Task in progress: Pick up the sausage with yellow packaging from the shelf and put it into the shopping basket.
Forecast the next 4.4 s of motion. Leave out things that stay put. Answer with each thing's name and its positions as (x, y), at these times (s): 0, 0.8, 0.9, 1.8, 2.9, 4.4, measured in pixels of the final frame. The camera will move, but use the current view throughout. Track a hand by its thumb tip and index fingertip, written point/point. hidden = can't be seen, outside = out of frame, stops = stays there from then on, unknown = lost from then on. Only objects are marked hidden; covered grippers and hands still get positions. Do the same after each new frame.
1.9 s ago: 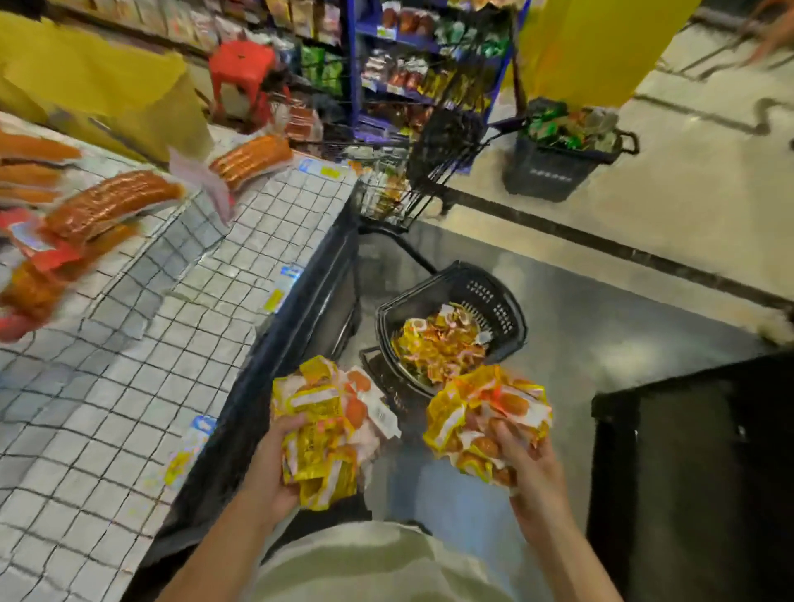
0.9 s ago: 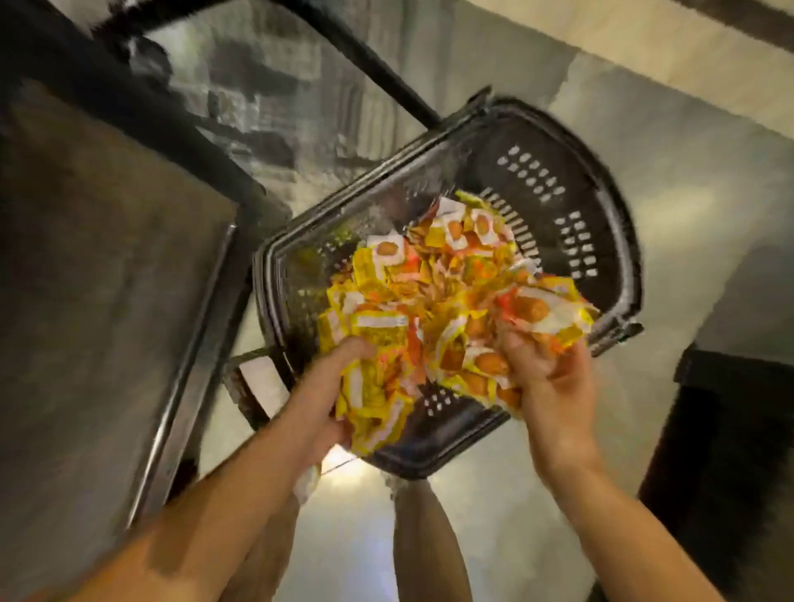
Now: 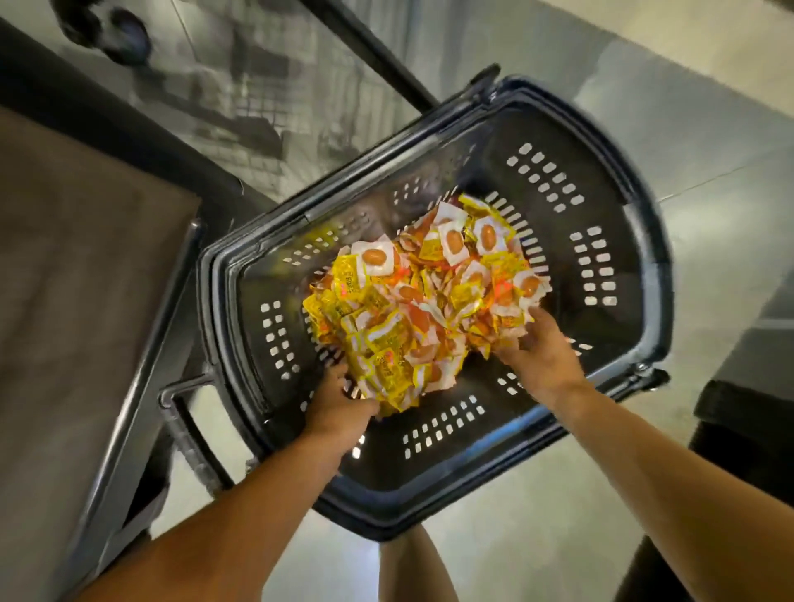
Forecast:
net bag of yellow sausage packets: (397, 348) (387, 378) stops

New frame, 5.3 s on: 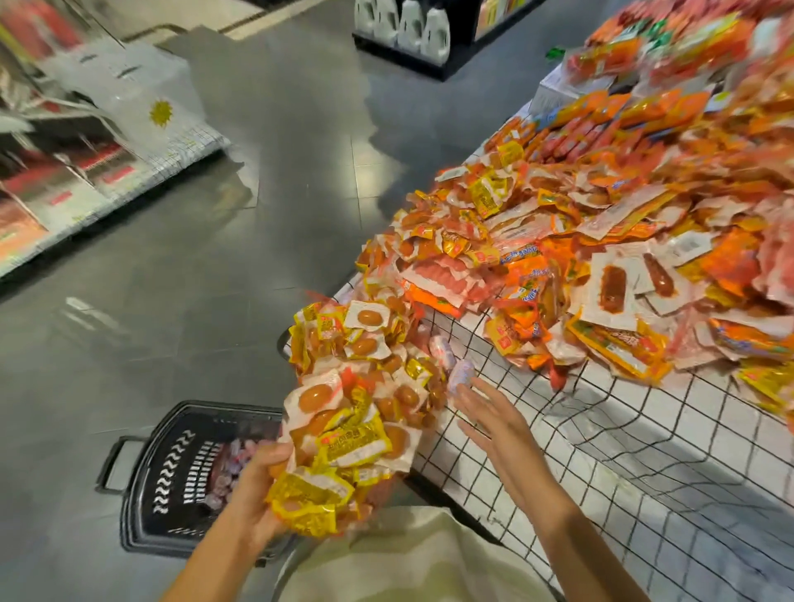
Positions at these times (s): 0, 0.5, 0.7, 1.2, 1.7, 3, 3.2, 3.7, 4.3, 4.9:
net bag of yellow sausage packets: (337, 453) (298, 429) (312, 424) (349, 425) (349, 424) outside outside outside outside outside
net bag of yellow sausage packets: (403, 385) (398, 393) (405, 395) (479, 437) (503, 462) outside outside outside outside outside
left hand: (315, 432)/(355, 408) (265, 421)/(298, 416) (276, 410)/(304, 410) (319, 410)/(339, 419) (326, 417)/(346, 420) outside outside outside outside outside
right hand: (460, 397)/(464, 377) (379, 390)/(419, 393) (395, 387)/(417, 392) (476, 442)/(488, 435) (520, 453)/(520, 451) outside outside outside outside outside

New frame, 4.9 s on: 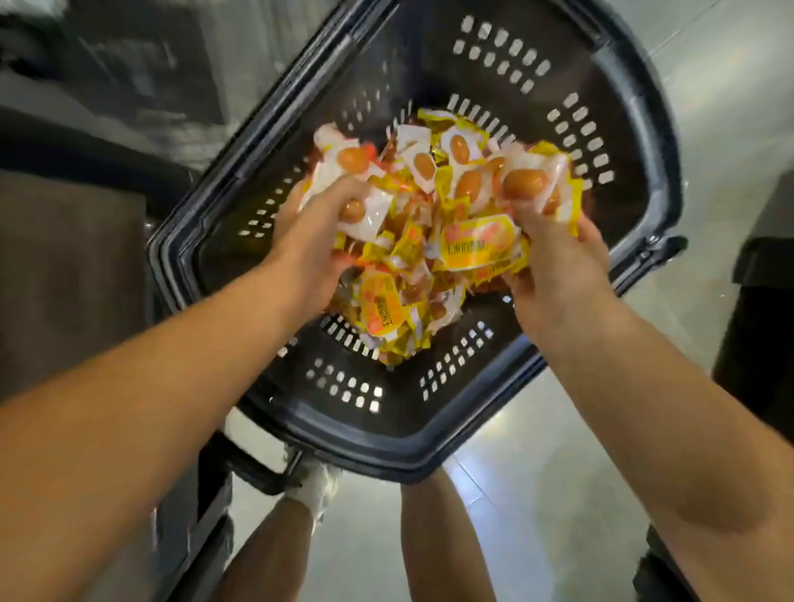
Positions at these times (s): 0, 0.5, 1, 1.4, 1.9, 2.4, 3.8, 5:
net bag of yellow sausage packets: (360, 211) (402, 182) (377, 202) stops
net bag of yellow sausage packets: (509, 209) (499, 202) (486, 195) stops
left hand: (374, 189)/(364, 179) (397, 213)/(369, 197) (345, 296)/(360, 229) unknown
right hand: (507, 193)/(544, 190) (477, 249)/(488, 235) (482, 289)/(495, 249) unknown

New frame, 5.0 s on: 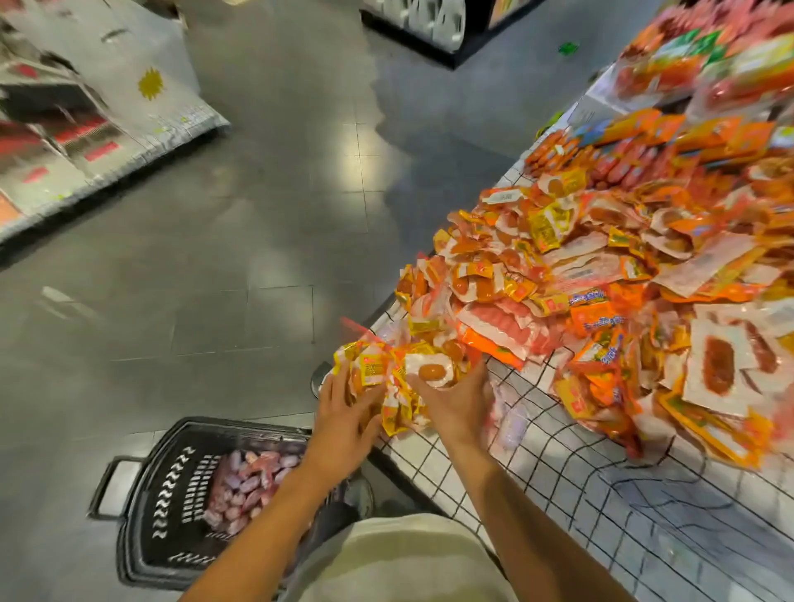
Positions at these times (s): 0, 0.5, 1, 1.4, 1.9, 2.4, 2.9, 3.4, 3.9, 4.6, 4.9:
net bag of yellow sausage packets: (366, 379) (372, 382) (372, 389) (378, 406) (387, 416) (395, 434) outside outside outside outside outside
net bag of yellow sausage packets: (426, 376) (438, 380) (544, 468) (548, 478) (536, 479) (563, 506) outside outside outside outside outside
left hand: (379, 415)/(384, 384) (374, 403)/(357, 371) (377, 384)/(338, 363) (391, 405)/(381, 392) (389, 418)/(384, 404) (400, 437)/(399, 425) outside outside outside outside outside
right hand: (406, 376)/(474, 349) (458, 370)/(460, 364) (563, 468)/(560, 502) (548, 462)/(563, 450) (538, 476)/(555, 481) (564, 525)/(561, 502) outside outside outside outside outside

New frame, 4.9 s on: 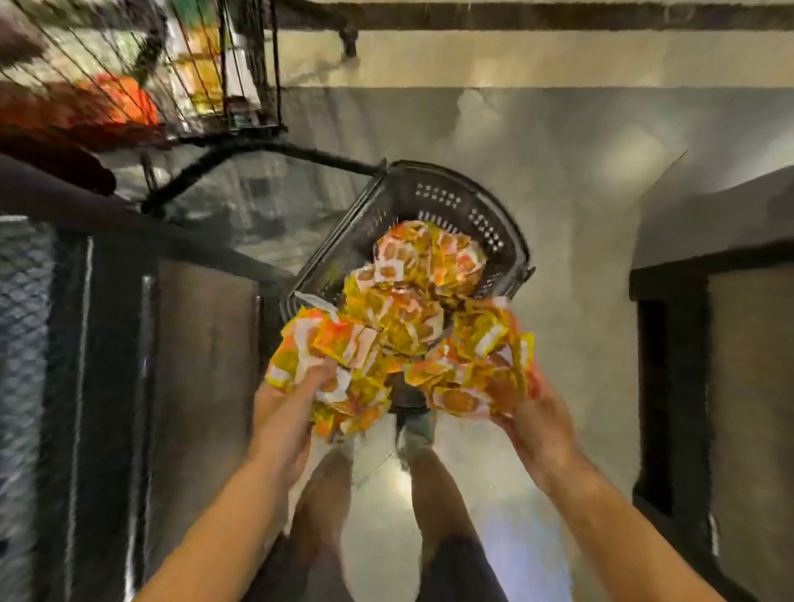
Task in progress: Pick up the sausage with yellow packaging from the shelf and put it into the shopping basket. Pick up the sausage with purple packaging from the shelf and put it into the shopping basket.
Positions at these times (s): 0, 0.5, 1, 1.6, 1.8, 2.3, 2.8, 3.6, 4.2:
net bag of yellow sausage packets: (330, 370) (360, 303) (365, 285) (365, 293) (365, 293) (365, 293) (365, 293) hidden hidden
net bag of yellow sausage packets: (474, 360) (425, 314) (433, 299) (434, 299) (434, 299) (434, 299) (434, 299) hidden hidden
left hand: (335, 370)/(325, 349) (362, 302)/(353, 288) (359, 301)/(347, 295) (343, 336)/(344, 302) (329, 378)/(317, 330) outside outside outside outside
right hand: (487, 372)/(491, 346) (428, 313)/(443, 294) (423, 320)/(450, 290) (438, 351)/(432, 326) (461, 364)/(465, 318) outside/(412, 487) outside outside outside

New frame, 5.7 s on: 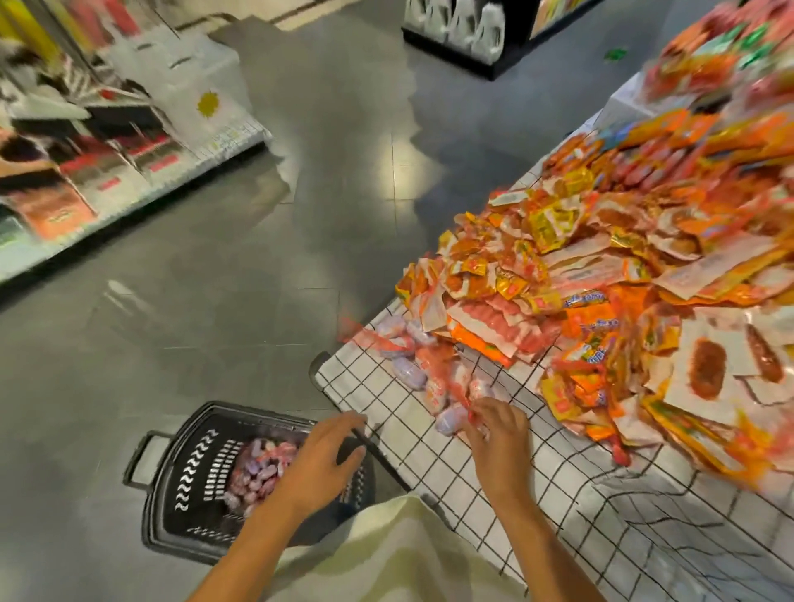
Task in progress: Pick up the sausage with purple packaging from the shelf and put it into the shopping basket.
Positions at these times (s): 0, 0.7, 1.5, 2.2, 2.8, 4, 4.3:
red net bag of purple sausages: (403, 346) (414, 353) (399, 368) (205, 490) (105, 581) (290, 509) (293, 510)
red net bag of purple sausages: (457, 395) (459, 395) (459, 401) (313, 446) (233, 475) (314, 474) (315, 475)
left hand: (361, 450)/(368, 420) (416, 341)/(410, 339) (390, 374)/(391, 356) (140, 481)/(158, 469) (61, 581)/(68, 569) (294, 507)/(282, 503) (297, 513)/(293, 513)
right hand: (464, 427)/(474, 409) (481, 404)/(486, 409) (499, 399)/(500, 398) (323, 418)/(325, 428) (207, 455)/(206, 457) (306, 480)/(302, 470) (312, 481)/(304, 469)

